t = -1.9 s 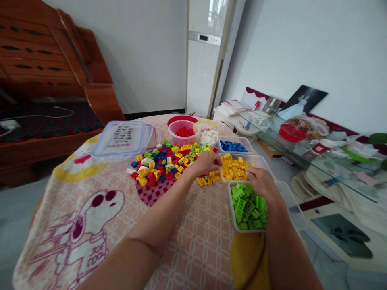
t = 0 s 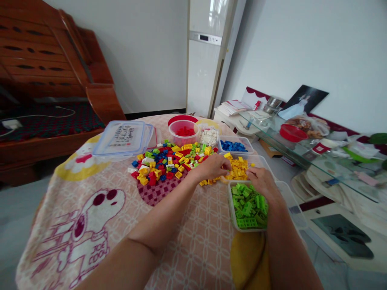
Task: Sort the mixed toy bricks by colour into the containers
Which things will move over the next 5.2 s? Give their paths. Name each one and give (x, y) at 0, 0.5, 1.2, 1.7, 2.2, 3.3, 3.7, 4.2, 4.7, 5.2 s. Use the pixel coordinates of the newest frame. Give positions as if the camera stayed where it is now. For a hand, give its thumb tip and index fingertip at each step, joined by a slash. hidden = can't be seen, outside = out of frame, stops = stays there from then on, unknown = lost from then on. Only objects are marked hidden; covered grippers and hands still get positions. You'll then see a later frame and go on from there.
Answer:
small green brick: hidden hidden (199, 156) (223, 164) (241, 179) hidden hidden hidden hidden hidden
left hand: (226, 172)/(229, 172) (226, 175)/(231, 174) (196, 162)/(201, 161) (220, 167)/(227, 165) (235, 180)/(242, 181) (199, 155)/(200, 153) (235, 177)/(240, 177) (212, 160)/(216, 159) (200, 162)/(203, 162) (217, 162)/(219, 162)

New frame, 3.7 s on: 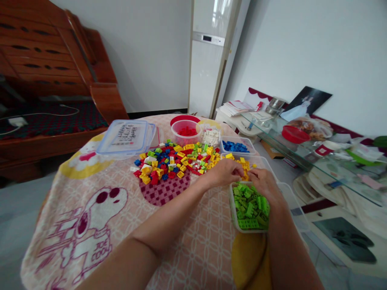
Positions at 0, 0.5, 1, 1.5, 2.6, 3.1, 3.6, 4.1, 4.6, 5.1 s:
left hand: (237, 178)/(242, 178) (214, 160)/(217, 159) (202, 162)/(204, 163) (219, 163)/(221, 162) (203, 165)/(204, 164) (206, 160)/(209, 159) (241, 184)/(245, 183) (205, 164)/(208, 165) (203, 166)/(204, 166) (232, 176)/(234, 178)

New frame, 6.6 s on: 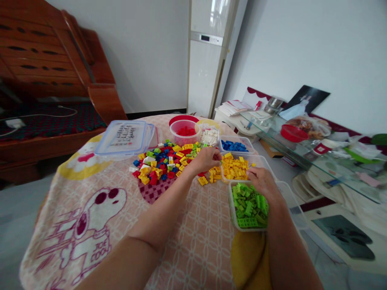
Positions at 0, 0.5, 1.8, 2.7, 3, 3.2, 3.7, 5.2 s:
left hand: (218, 164)/(220, 162) (230, 174)/(234, 172) (210, 161)/(210, 160) (223, 165)/(228, 161) (220, 164)/(227, 160) (218, 162)/(227, 157) (223, 165)/(224, 166) (212, 167)/(214, 164)
right hand: (248, 173)/(246, 179) (247, 173)/(245, 178) (248, 173)/(245, 178) (246, 170)/(242, 173) (232, 175)/(223, 175) (228, 176)/(219, 176) (233, 174)/(232, 178) (243, 173)/(241, 174)

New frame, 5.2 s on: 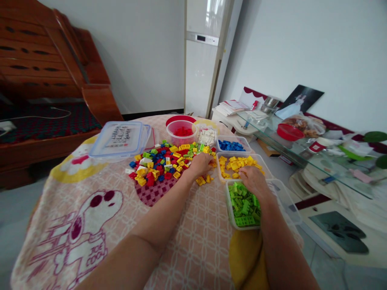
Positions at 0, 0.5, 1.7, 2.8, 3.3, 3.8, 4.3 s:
small yellow brick: hidden hidden hidden hidden (214, 158) (223, 163) hidden
left hand: (209, 167)/(212, 164) (218, 161)/(222, 158) (213, 161)/(217, 158) (207, 181)/(211, 178) (216, 162)/(217, 159) (222, 166)/(224, 162) (198, 167)/(202, 165)

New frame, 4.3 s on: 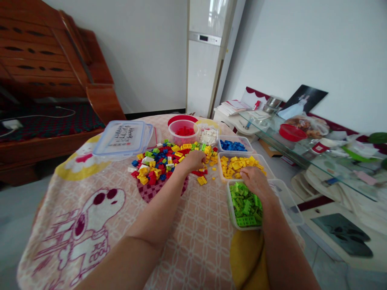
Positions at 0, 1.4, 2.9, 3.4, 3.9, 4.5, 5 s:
left hand: (200, 166)/(204, 164) (198, 170)/(202, 169) (207, 175)/(210, 179) (216, 186)/(216, 190) (205, 164)/(207, 168) (189, 160)/(194, 158) (195, 154)/(196, 154)

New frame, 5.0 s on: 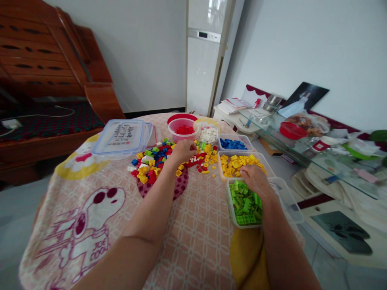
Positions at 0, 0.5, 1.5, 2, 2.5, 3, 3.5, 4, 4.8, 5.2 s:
left hand: (195, 153)/(196, 153) (219, 160)/(223, 157) (209, 160)/(211, 159) (220, 160)/(224, 158) (211, 166)/(216, 167) (216, 161)/(219, 160) (212, 163)/(215, 163) (208, 168)/(212, 170) (209, 167)/(211, 169) (225, 161)/(225, 161)

